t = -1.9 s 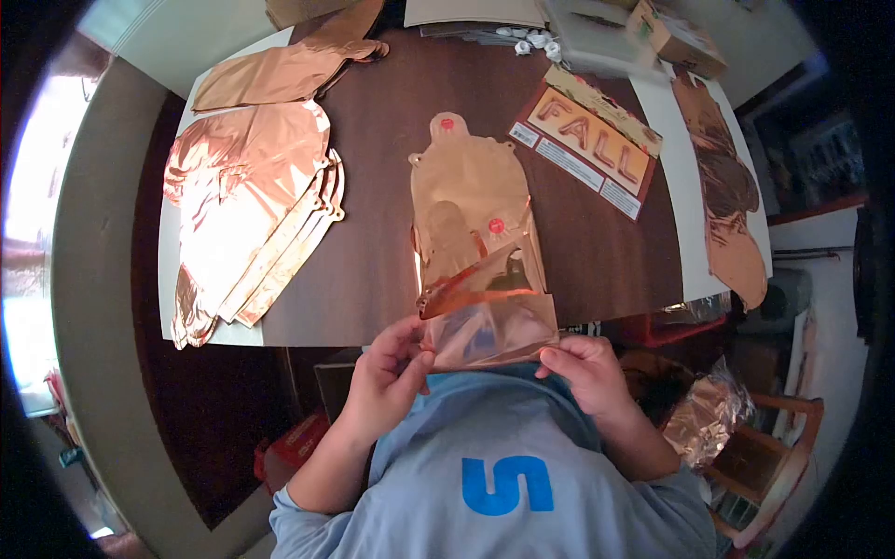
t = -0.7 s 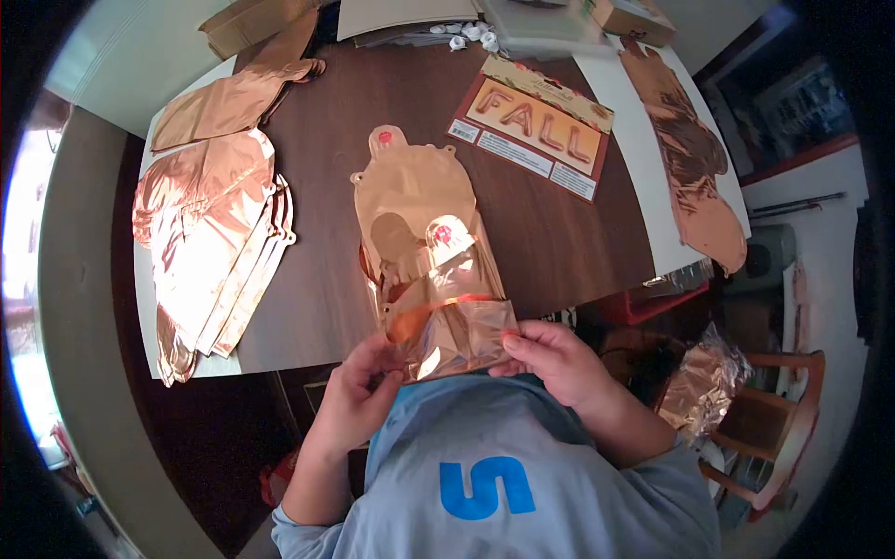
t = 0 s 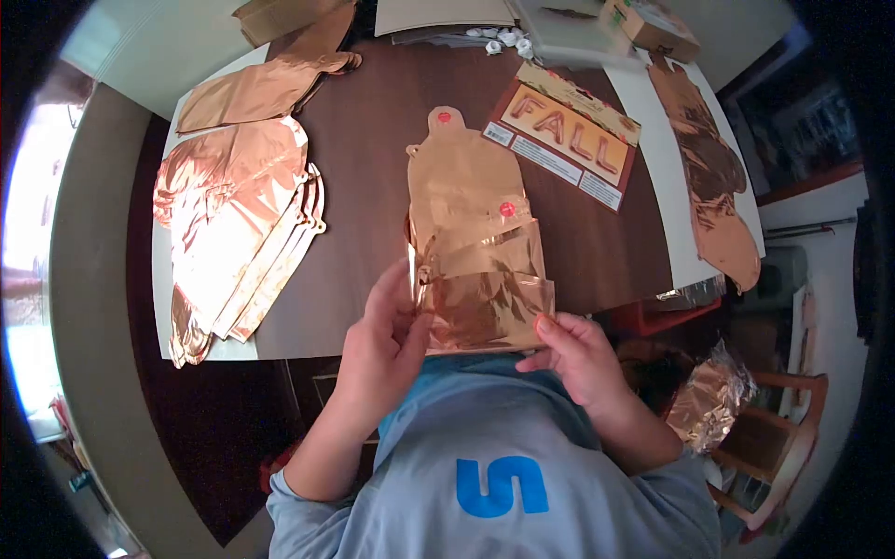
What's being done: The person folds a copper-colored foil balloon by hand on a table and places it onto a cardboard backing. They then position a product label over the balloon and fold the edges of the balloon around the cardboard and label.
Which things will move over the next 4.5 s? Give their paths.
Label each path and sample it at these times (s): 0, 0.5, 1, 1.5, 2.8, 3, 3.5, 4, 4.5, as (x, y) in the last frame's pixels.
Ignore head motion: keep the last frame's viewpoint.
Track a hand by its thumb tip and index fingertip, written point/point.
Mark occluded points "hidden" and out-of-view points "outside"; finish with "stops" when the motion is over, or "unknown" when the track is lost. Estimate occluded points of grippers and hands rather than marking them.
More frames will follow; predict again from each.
copper foil balloon bundle: (475, 245) (470, 240) (478, 236) (474, 236) (435, 217) (437, 219) (429, 223) (451, 227) (446, 224)
left hand: (427, 324)/(409, 275) (457, 358)/(459, 312) (457, 355)/(455, 301) (454, 362)/(451, 300) (387, 267)/(402, 235) (404, 273)/(393, 215) (384, 264)/(365, 215) (417, 277)/(403, 235) (403, 275)/(405, 247)
right hand: (543, 319)/(521, 323) (530, 319)/(518, 332) (541, 338)/(539, 338) (524, 344)/(521, 348) (515, 249)/(493, 227) (507, 241)/(491, 204) (490, 249)/(474, 203) (505, 266)/(490, 220) (472, 301)/(449, 258)

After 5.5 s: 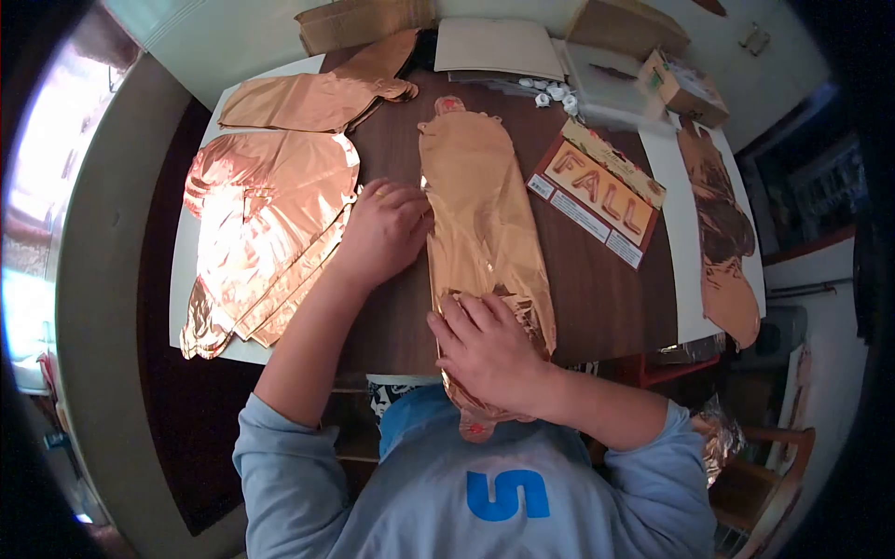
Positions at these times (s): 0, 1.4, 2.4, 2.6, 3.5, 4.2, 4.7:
copper foil balloon bundle: (484, 263) (481, 266) (481, 265) (481, 265) (485, 271) (483, 286) (492, 266)
left hand: (426, 221)/(428, 206) (471, 290)/(434, 218) (478, 284)/(441, 214) (478, 285)/(442, 216) (479, 286)/(443, 218) (514, 273)/(532, 215) (495, 324)/(485, 255)
right hand: (442, 365)/(433, 317) (519, 308)/(516, 256) (512, 323)/(500, 264) (512, 328)/(500, 267) (524, 368)/(523, 290) (504, 351)/(499, 289) (517, 355)/(507, 296)

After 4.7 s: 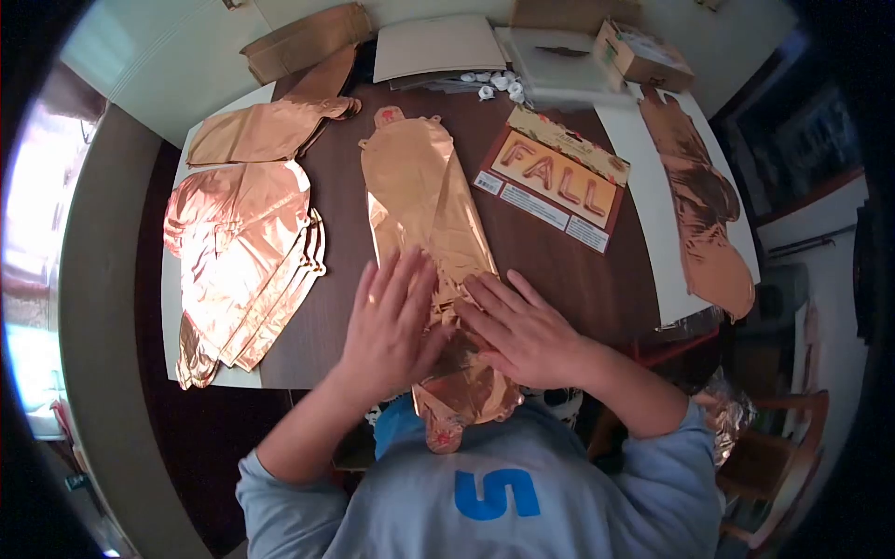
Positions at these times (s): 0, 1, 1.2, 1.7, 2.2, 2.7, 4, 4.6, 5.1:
copper foil balloon bundle: (442, 271) (445, 279) (440, 286) (454, 349) (456, 327) (460, 355) (466, 381) stops
FALL printed cardboard label: (554, 177) (591, 269) (534, 255) (438, 271) (436, 251) (445, 280) (456, 299) (459, 306) (455, 307)
left hand: (449, 329)/(428, 262) (456, 366)/(429, 298) (446, 366)/(409, 313) (416, 395)/(418, 341) (415, 386)/(425, 348) (416, 390)/(426, 372) (414, 384)/(409, 376) (414, 384)/(415, 370) (413, 379)/(414, 369)
right hand: (480, 357)/(461, 300) (626, 347)/(620, 324) (605, 326)/(598, 301) (517, 319)/(483, 296) (512, 292)/(482, 272) (522, 331)/(490, 306) (514, 367)/(512, 358) stops

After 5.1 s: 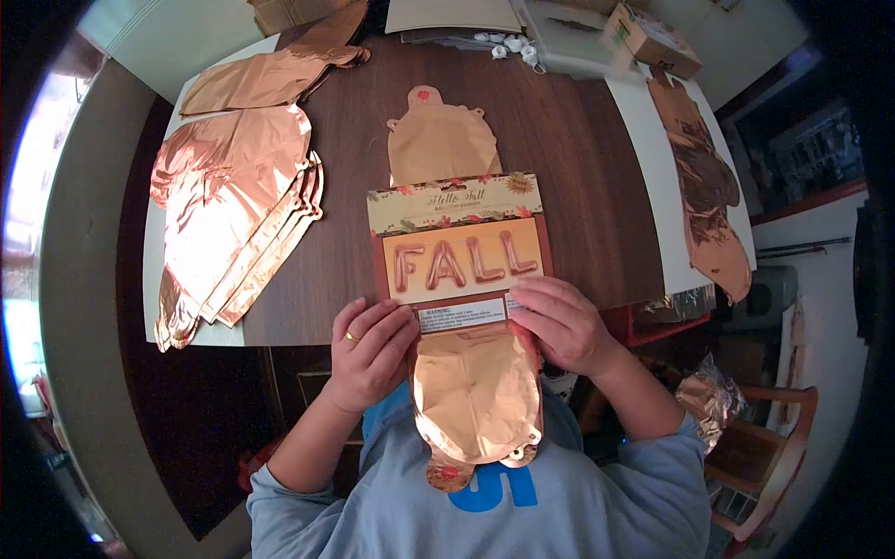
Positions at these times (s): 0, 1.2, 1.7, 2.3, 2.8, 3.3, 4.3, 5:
copper foil balloon bundle: (470, 344) (448, 230) (453, 214) (451, 197) (470, 203) (452, 205) (454, 170) (450, 160)
FALL printed cardboard label: (461, 257) (458, 244) (467, 238) (474, 235) (474, 235) (474, 235) (476, 300) (470, 268)
left hand: (411, 336)/(414, 323) (456, 355)/(466, 318) (454, 346)/(453, 261) (505, 328)/(520, 255) (493, 226)/(495, 150) (494, 337)/(481, 258) (334, 339)/(301, 295) (479, 314)/(473, 253)
right hand: (523, 328)/(517, 309) (519, 301)/(511, 254) (496, 314)/(504, 253) (436, 351)/(443, 271) (436, 352)/(439, 267) (537, 181)/(540, 152) (545, 213)/(550, 210) (487, 168)/(507, 151)

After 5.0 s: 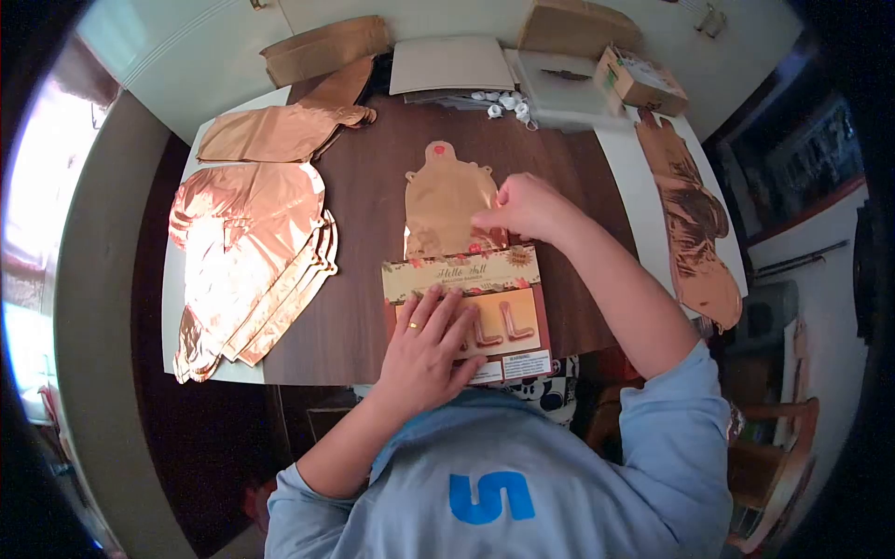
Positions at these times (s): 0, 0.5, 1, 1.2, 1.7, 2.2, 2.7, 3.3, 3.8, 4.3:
copper foil balloon bundle: (450, 224) (453, 219) (448, 298) (450, 300) (469, 302) (460, 312) (460, 300) (474, 313) stops
FALL printed cardboard label: (468, 319) (468, 322) (465, 319) (465, 317) (467, 319) (466, 316) (476, 320) (483, 332) (483, 333) (478, 323)
left hand: (477, 358)/(471, 306) (479, 363)/(474, 307) (466, 363)/(469, 311) (462, 358)/(464, 314) (467, 324)/(458, 255) (458, 327)/(455, 260) (433, 328)/(425, 267) (441, 342)/(432, 282) (443, 342)/(438, 283) (372, 292)/(381, 250)
right hand: (483, 228)/(502, 210) (479, 221)/(483, 219) (494, 294)/(484, 285) (499, 299)/(487, 288) (502, 311)/(485, 284) (449, 330)/(460, 256) (483, 331)/(494, 255) (503, 414)/(499, 348) (499, 385)/(485, 340) (526, 357)/(520, 323)

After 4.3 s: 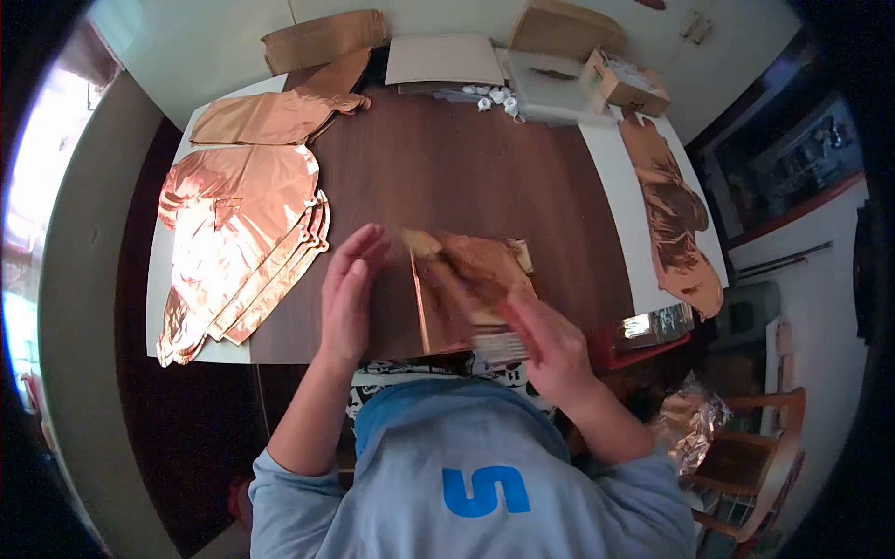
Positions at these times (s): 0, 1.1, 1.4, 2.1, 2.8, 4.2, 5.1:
copper foil balloon bundle: (468, 286) (504, 284) (489, 283) (478, 280) (500, 273) (482, 329) (472, 299)
FALL printed cardboard label: (468, 296) (515, 299) (497, 296) (486, 296) (497, 292) (490, 334) (475, 309)
left hand: (366, 263)/(374, 226) (462, 329)/(454, 288) (445, 328)/(441, 292) (493, 334)/(465, 268) (502, 319)/(482, 258) (493, 269)/(483, 263) (483, 246)/(462, 234)
right hand: (515, 331)/(509, 294) (532, 318)/(527, 296) (529, 372)/(515, 381) (483, 284)/(490, 225) (572, 291)/(584, 286) (538, 355)/(532, 347) (522, 333)/(525, 336)

